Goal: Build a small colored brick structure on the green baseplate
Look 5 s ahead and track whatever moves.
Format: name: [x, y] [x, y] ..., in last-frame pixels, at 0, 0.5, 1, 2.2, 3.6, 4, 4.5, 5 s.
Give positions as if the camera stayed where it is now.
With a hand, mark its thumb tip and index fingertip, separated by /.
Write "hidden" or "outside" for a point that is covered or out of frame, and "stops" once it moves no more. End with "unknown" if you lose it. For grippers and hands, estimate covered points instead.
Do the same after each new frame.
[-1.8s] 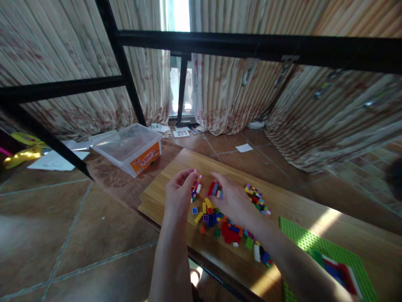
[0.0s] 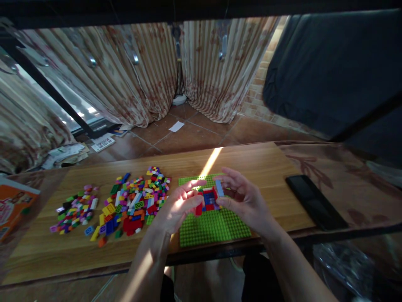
long light blue brick: [219, 188] [212, 197] [210, 196] [212, 196] [213, 198] [214, 198] [214, 198] hidden
long red brick: [192, 195] [193, 195] [192, 194] [204, 195] [210, 198] stops
left hand: [204, 195]/[206, 184] [201, 192]/[201, 189] [202, 195]/[205, 187] [207, 191]/[211, 190] [208, 192]/[211, 183] [210, 193]/[213, 183] stops
right hand: [217, 201]/[218, 171] [216, 203]/[204, 183] [215, 203]/[205, 183] [213, 202]/[204, 183] [220, 204]/[212, 183] [221, 205]/[212, 185] [223, 203]/[211, 185] [217, 202]/[208, 186]

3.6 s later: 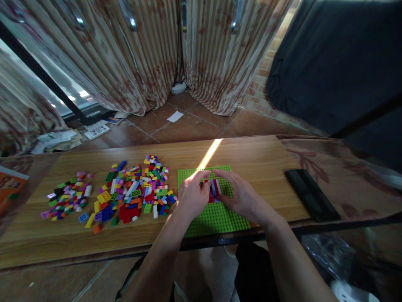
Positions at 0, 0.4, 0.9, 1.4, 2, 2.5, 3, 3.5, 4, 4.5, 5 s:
left hand: [208, 183]/[211, 174] [210, 184]/[213, 174] [211, 184]/[214, 175] [211, 184]/[214, 177] [211, 185]/[214, 178] [211, 184]/[213, 176] [204, 193]/[204, 179] [208, 197]/[210, 183] [206, 192]/[210, 181] [208, 187]/[212, 183] [208, 186]/[210, 182]
right hand: [220, 194]/[212, 173] [221, 195]/[212, 175] [222, 194]/[210, 175] [216, 192]/[208, 176] [216, 193]/[207, 176] [215, 193]/[207, 176] [217, 195]/[212, 175] [215, 196]/[208, 178] [215, 195]/[208, 180] stops

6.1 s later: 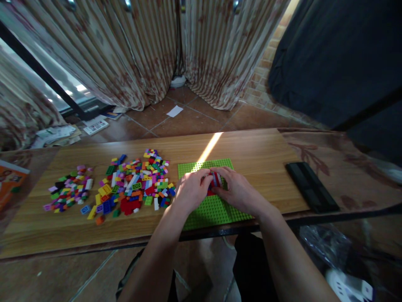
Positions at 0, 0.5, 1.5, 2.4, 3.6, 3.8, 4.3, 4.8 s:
long red brick: [211, 182] [211, 181] [211, 180] [206, 176] stops
small red brick: hidden hidden hidden hidden hidden hidden [145, 188] [147, 174]
left hand: [210, 178]/[213, 175] [210, 181]/[213, 175] [210, 181]/[211, 175] [198, 177]/[196, 171] [142, 184]/[148, 180] [138, 189]/[144, 187] [146, 192]/[149, 190] [150, 179]/[156, 174]
right hand: [214, 188]/[207, 174] [214, 189]/[208, 174] [215, 188]/[207, 176] [212, 187]/[205, 174] [207, 179]/[206, 170] stops

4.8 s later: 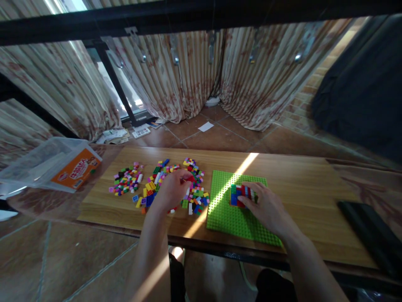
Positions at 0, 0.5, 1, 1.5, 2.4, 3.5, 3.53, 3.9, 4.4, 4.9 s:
small red brick: [190, 179] [236, 186] [239, 184] [210, 180] [204, 185] stops
yellow brick: hidden hidden hidden hidden hidden [193, 170] [202, 172] [237, 186] [241, 186] [237, 185]
left hand: [191, 183]/[195, 180] [233, 188]/[239, 181] [234, 186]/[240, 176] [208, 182]/[212, 179] [149, 189]/[149, 183] [197, 174]/[193, 170] [204, 175]/[202, 171] [235, 183]/[237, 186] [227, 180]/[226, 180] [235, 184]/[235, 183]
right hand: [241, 195]/[240, 186] [246, 198]/[244, 180] [249, 199]/[246, 184] [248, 198]/[245, 185] [246, 199]/[244, 187] [249, 193]/[246, 180] [249, 192]/[247, 180] [240, 192]/[236, 182] [242, 188]/[237, 183] [240, 188]/[236, 183]

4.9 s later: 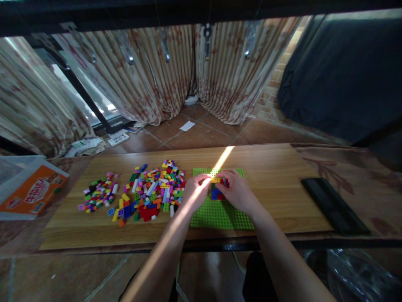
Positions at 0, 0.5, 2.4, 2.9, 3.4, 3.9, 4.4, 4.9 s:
dark green brick: hidden hidden hidden hidden hidden [115, 172] [193, 176] [209, 185]
right hand: [218, 183]/[215, 179] [223, 180]/[219, 179] [221, 180]/[214, 181] [221, 181]/[217, 181] [216, 183]/[215, 182] [215, 184]/[214, 182] [226, 174]/[221, 172] [218, 186]/[212, 179]

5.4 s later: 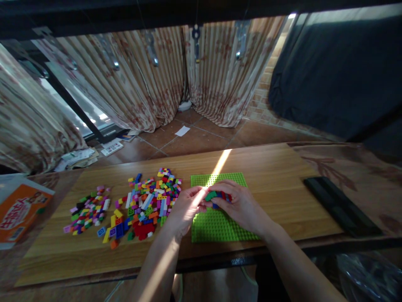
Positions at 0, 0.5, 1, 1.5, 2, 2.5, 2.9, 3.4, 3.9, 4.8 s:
dark green brick: [212, 195] [214, 195] [216, 194] [214, 194] [215, 194] [212, 192] [213, 189] [212, 187] [213, 184] [221, 179]
left hand: [211, 191]/[212, 195] [215, 192]/[215, 196] [214, 193]/[214, 194] [212, 193]/[213, 193] [213, 195]/[211, 193] [211, 194]/[211, 189] [214, 193]/[216, 188] [217, 192]/[216, 189] [210, 190]/[214, 186] [196, 190]/[199, 184]
right hand: [213, 198]/[207, 194] [213, 198]/[208, 196] [213, 199]/[208, 193] [214, 198]/[209, 195] [216, 197]/[210, 195] [218, 195]/[212, 192] [219, 192]/[213, 187] [218, 189]/[215, 184] [223, 183]/[220, 180] [219, 184]/[216, 178]

